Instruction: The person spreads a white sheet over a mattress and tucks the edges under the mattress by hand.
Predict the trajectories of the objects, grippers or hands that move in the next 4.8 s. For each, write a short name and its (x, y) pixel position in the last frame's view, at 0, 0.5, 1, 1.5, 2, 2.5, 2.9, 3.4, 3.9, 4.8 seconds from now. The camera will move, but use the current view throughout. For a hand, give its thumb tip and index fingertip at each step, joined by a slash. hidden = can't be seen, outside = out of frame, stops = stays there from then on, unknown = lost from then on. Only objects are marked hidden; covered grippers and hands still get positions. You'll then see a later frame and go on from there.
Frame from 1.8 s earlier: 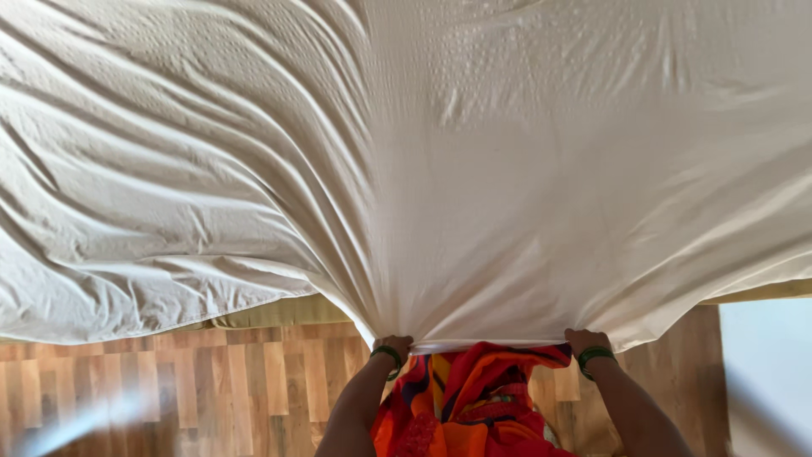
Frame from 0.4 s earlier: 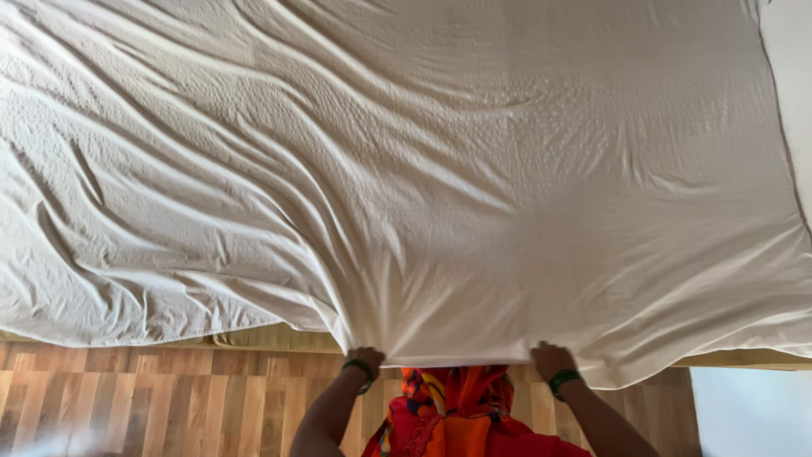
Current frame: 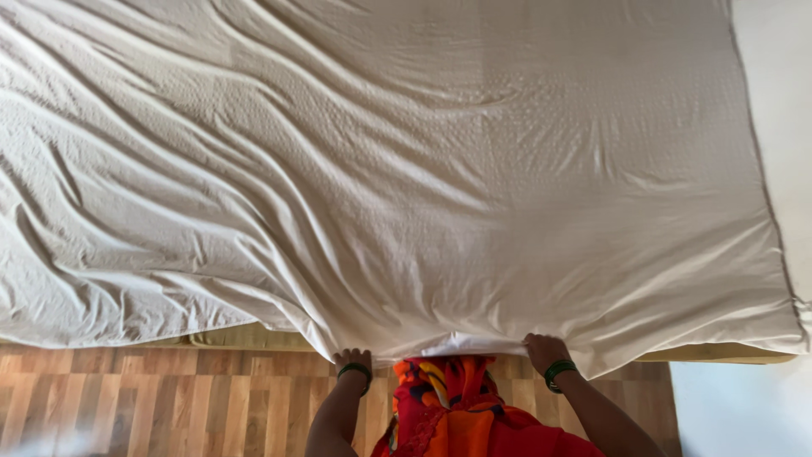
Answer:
white bed sheet: (374, 159) (380, 156) (375, 148) (403, 157) (449, 178) (466, 194) (474, 202) (484, 208) (510, 219) (518, 210)
left hand: (368, 366)/(366, 354) (497, 355)/(495, 328) (487, 341)/(485, 339) (493, 362)/(482, 338) (475, 373)/(479, 356) (487, 359)/(482, 352) (560, 359)/(553, 345) (554, 347)/(551, 342) (552, 355)/(552, 352) (553, 351)/(551, 352)
right hand: (525, 343)/(526, 343) (521, 338)/(523, 332) (561, 352)/(560, 342) (610, 341)/(611, 329) (645, 377)/(635, 375) (693, 345)/(691, 351) (722, 334)/(725, 340) (753, 334)/(753, 340) (803, 356)/(803, 358) (769, 323)/(798, 321)

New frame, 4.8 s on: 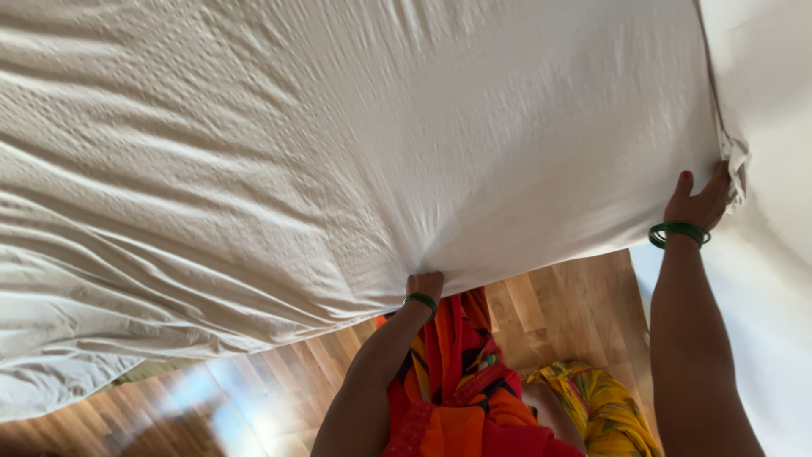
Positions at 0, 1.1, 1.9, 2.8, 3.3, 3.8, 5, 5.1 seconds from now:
white bed sheet: (330, 140) (335, 149) (327, 142) (315, 173) (283, 194) (261, 209) (207, 224) (211, 226)
left hand: (434, 285)/(435, 284) (438, 282)/(440, 282) (438, 279)/(438, 279) (437, 283)/(440, 282) (348, 300)/(333, 281) (345, 303)/(349, 292) (291, 320)/(263, 269) (289, 319)/(262, 268)
right hand: (685, 173)/(728, 158) (712, 166)/(707, 166) (670, 169)/(697, 180) (500, 252)/(548, 221) (420, 266)/(426, 222) (379, 306)/(362, 267) (332, 261)/(327, 227) (333, 260)/(328, 226)

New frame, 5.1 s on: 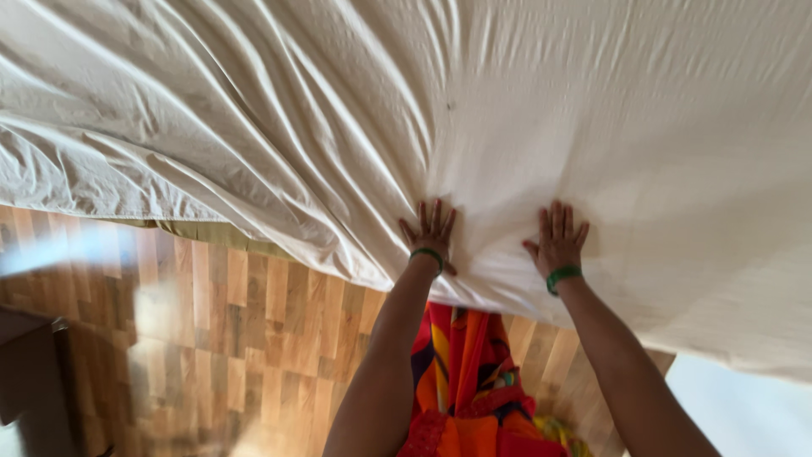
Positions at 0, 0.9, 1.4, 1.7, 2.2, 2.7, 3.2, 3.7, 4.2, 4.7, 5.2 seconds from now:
white bed sheet: (419, 127) (417, 138) (390, 150) (377, 144) (372, 142) (354, 126) (339, 123) (344, 121) (336, 139) (337, 138) (343, 127)
left hand: (457, 275)/(453, 206) (459, 274)/(454, 205) (426, 292)/(433, 234) (396, 294)/(403, 244) (351, 261)/(354, 256) (365, 255)/(360, 242) (350, 247)/(375, 183) (346, 248)/(374, 184) (348, 256)/(371, 189) (340, 280)/(354, 215) (342, 276)/(354, 212)
right hand: (523, 240)/(544, 206) (523, 237)/(545, 204) (466, 260)/(501, 239) (433, 278)/(450, 245) (417, 274)/(434, 213) (415, 273)/(435, 212) (416, 271)/(438, 212) (417, 272)/(437, 214) (416, 270)/(440, 224) (429, 302)/(442, 279) (483, 292)/(479, 291)

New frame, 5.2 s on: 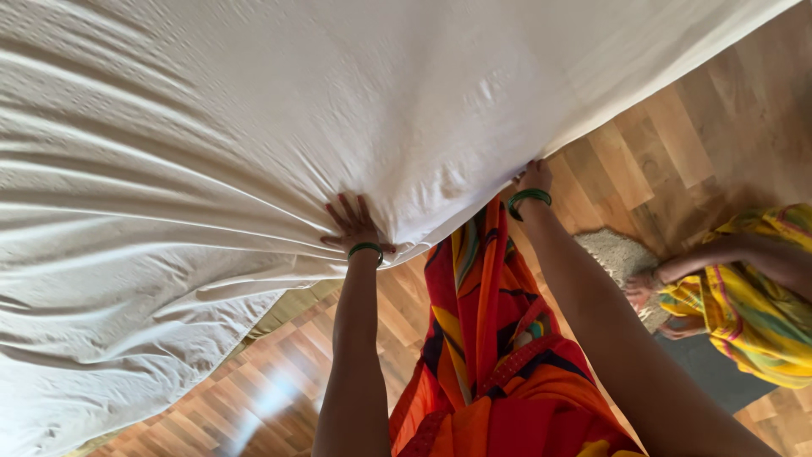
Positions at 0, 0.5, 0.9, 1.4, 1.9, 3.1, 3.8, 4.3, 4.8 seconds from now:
white bed sheet: (285, 140) (274, 163) (262, 179) (264, 195) (271, 183) (313, 154) (320, 152) (326, 143) (321, 133)
left hand: (397, 253)/(358, 195) (400, 251)/(356, 194) (401, 251)/(357, 192) (402, 252)/(359, 194) (463, 251)/(466, 233) (473, 231)/(463, 192) (489, 230)/(457, 200) (523, 200)/(508, 174) (530, 200)/(511, 165)
right hand: (532, 158)/(528, 161) (485, 199)/(509, 192) (471, 202)/(486, 188) (486, 216)/(475, 195) (480, 209)/(478, 192) (545, 172)/(531, 151) (538, 162)/(530, 143) (544, 171)/(533, 154) (562, 168)/(570, 162)

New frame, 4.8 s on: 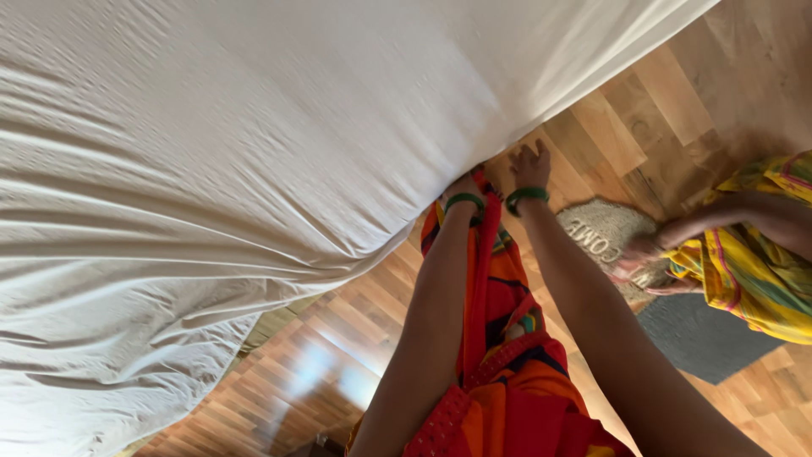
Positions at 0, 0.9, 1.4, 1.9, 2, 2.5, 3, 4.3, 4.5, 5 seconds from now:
white bed sheet: (260, 152) (258, 125) (256, 105) (256, 60) (253, 53) (272, 50) (325, 26) outside outside outside
left hand: (488, 192)/(466, 155) (484, 191)/(464, 159) (483, 191)/(462, 162) (482, 187)/(461, 160) (480, 186)/(458, 160) (540, 164)/(517, 134) (641, 98)/(623, 38) (634, 86)/(612, 33) (630, 95)/(609, 40) outside
right hand: (523, 149)/(534, 141) (534, 131)/(530, 112) (528, 126)/(529, 98) (580, 119)/(584, 103) (601, 98)/(609, 84) (642, 33)/(650, 30) (669, 52)/(647, 27) outside outside outside

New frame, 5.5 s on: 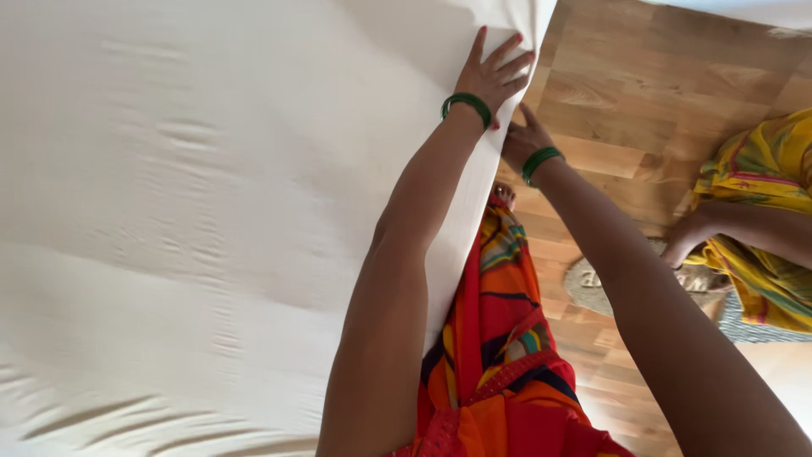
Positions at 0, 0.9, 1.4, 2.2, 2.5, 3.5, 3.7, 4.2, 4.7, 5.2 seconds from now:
white bed sheet: (228, 241) (211, 164) (218, 227) (270, 339) (280, 334) (248, 266) (243, 265) (222, 261) (175, 252) (176, 239)
left hand: (492, 132)/(524, 77) (503, 33)/(540, 18) (483, 23)/(558, 8) (382, 260)/(348, 250) (386, 261)/(354, 248) (263, 141)/(223, 118) (305, 173)/(276, 134) (225, 185)/(195, 190) (240, 180)/(207, 183) (245, 183)/(207, 187)
right hand: (505, 148)/(491, 137) (484, 97)/(503, 85) (487, 90)/(499, 83) (325, 174)/(318, 130) (284, 161)/(276, 112) (325, 119)/(320, 69) (327, 121)/(321, 71) (339, 121)/(335, 70) (93, 152)/(56, 117) outside

